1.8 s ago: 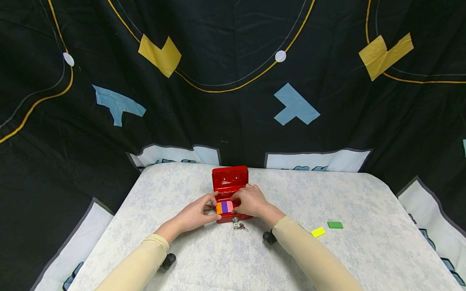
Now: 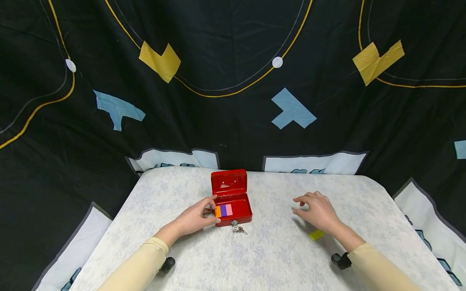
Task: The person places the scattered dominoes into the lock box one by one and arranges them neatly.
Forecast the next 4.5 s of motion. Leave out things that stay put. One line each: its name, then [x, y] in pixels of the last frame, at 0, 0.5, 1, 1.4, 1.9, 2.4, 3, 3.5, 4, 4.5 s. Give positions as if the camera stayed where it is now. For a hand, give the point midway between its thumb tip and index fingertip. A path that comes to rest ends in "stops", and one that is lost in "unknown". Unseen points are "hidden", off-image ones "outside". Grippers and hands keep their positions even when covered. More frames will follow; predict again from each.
right hand: [287, 205] [309, 215] [323, 222] [330, 227] [332, 226] [327, 226] [322, 221] stops

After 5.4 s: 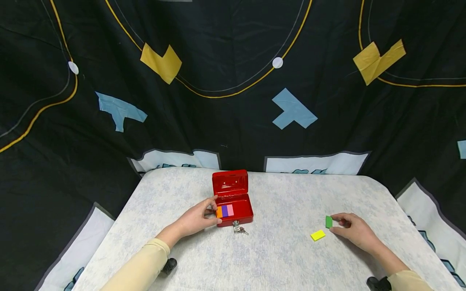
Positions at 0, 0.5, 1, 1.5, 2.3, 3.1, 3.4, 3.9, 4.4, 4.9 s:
green domino: [329, 221] [328, 221] [311, 209] [288, 203] [262, 200] [243, 204] [239, 205] [236, 208] stops
right hand: [323, 222] [323, 221] [306, 208] [283, 204] [258, 201] [239, 204] [235, 205] [233, 207] stops

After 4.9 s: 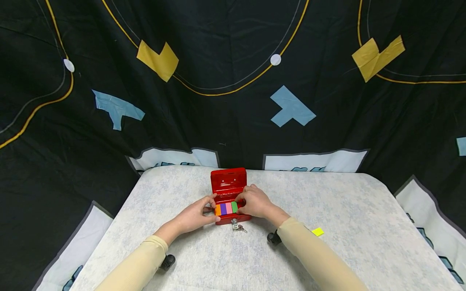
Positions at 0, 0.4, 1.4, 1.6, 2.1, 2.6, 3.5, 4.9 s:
right hand: [231, 207] [231, 206] [231, 206] [231, 206] [231, 206] [231, 206] [236, 197] [301, 218]

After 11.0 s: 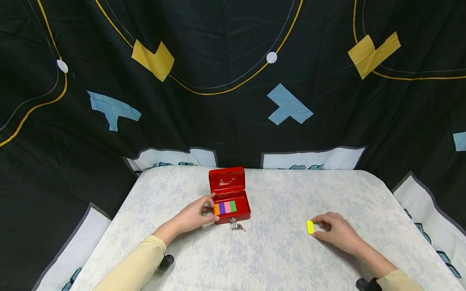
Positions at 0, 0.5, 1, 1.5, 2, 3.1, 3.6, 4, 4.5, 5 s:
yellow domino: [310, 227] [309, 224] [300, 213] [286, 205] [277, 203] [255, 200] [247, 200] [241, 200] [238, 202] [238, 203]
right hand: [304, 227] [303, 223] [294, 212] [281, 205] [272, 203] [252, 200] [243, 200] [238, 200] [235, 202] [234, 204]

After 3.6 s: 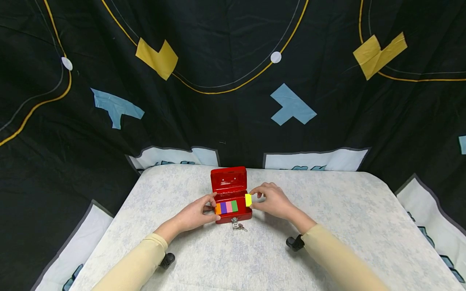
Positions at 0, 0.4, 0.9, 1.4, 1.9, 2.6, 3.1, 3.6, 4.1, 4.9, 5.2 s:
yellow domino: [248, 200] [243, 200] [240, 201] stops
right hand: [245, 200] [240, 200] [236, 201] stops

